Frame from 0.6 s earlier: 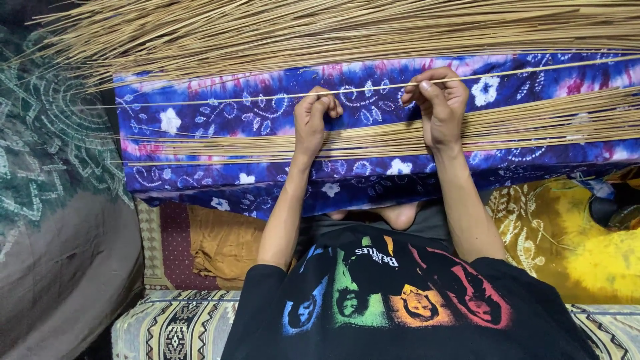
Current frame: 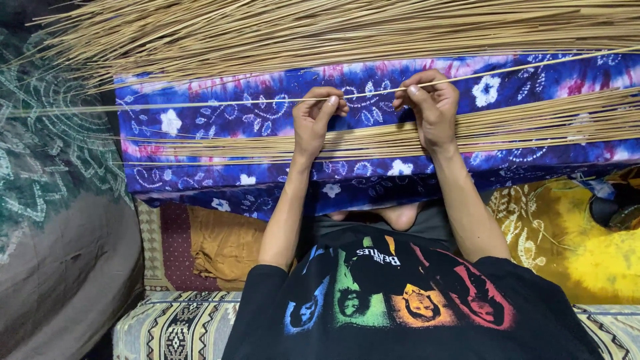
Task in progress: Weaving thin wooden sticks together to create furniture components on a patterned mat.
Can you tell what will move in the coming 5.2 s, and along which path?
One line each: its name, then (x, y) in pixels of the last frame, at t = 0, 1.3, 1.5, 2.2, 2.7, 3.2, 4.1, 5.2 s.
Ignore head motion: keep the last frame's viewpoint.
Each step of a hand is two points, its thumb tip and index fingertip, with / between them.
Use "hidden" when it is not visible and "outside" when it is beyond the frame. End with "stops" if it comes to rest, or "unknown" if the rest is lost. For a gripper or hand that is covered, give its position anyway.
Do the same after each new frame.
thin wooden stick: (365, 94) (367, 90) (369, 92) (373, 91) (375, 90) (380, 89) (385, 87) (385, 91)
right hand: (409, 88)/(409, 82) (424, 79)/(423, 77) (415, 82)/(415, 79) (423, 76)/(422, 70) (413, 83)/(414, 77) (414, 86)/(414, 80) (411, 87)/(411, 81) (402, 94)/(402, 86)

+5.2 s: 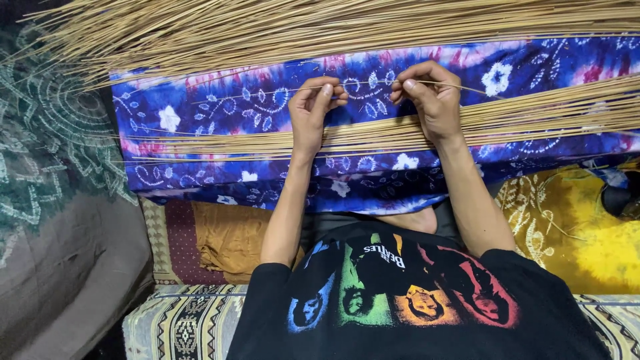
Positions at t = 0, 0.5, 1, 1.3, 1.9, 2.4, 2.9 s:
thin wooden stick: (385, 81) (383, 78) (377, 89) (379, 88) (379, 91) stops
left hand: (332, 88)/(337, 80) (276, 83)/(289, 77) (349, 95)/(352, 84) (300, 80)/(313, 76) (190, 95)/(205, 86) (348, 91)/(355, 88) (336, 91)/(341, 85)
right hand: (403, 84)/(402, 76) (406, 82)/(406, 75) (393, 93)/(390, 84) (395, 93)/(392, 85) (395, 93)/(394, 86) (387, 92)/(384, 86) (389, 91)/(387, 84)

